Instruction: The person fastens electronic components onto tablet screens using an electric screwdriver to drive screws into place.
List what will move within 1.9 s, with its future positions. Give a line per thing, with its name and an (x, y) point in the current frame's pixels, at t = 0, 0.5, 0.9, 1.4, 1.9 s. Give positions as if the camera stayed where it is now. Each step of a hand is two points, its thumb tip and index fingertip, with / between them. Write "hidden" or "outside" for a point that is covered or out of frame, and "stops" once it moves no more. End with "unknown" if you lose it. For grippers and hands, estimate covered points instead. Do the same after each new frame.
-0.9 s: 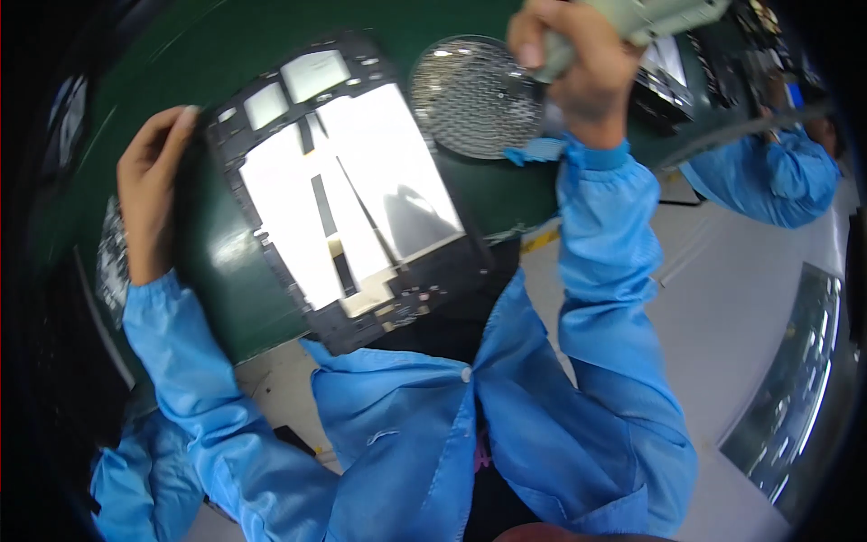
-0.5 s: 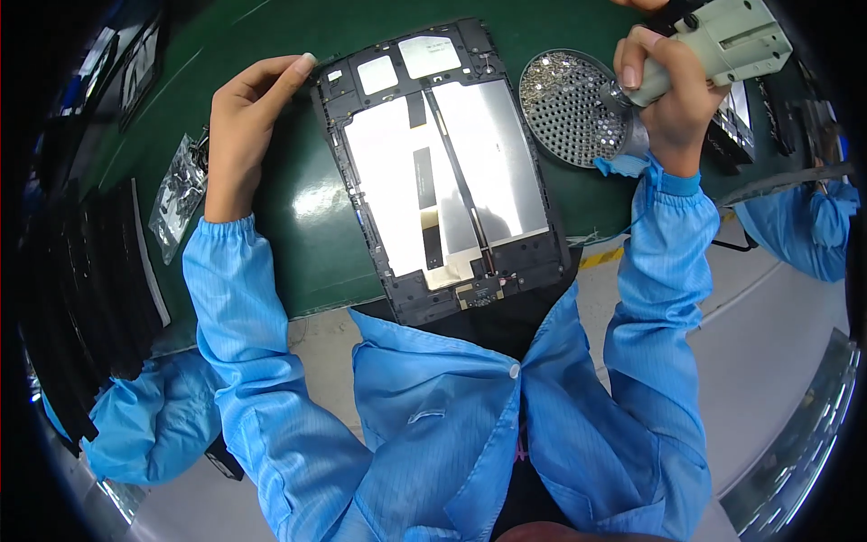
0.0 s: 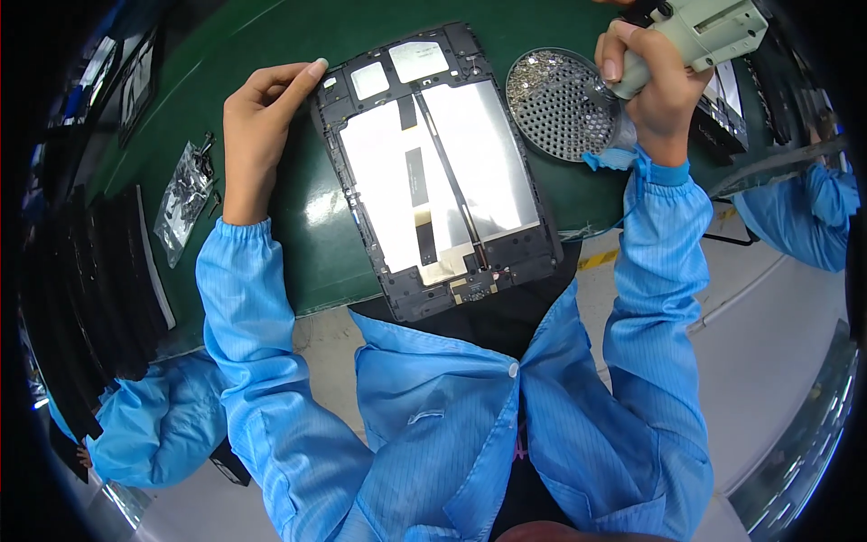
pale green electric screwdriver: (687, 39) (673, 39) (658, 42) (649, 51) (637, 55)
left hand: (318, 68)/(311, 70) (302, 67)/(297, 65) (612, 116)/(582, 81) outside (286, 82)/(296, 72)
right hand: (628, 31)/(618, 35) (613, 21)/outside outside (625, 5)/outside (622, 22)/outside

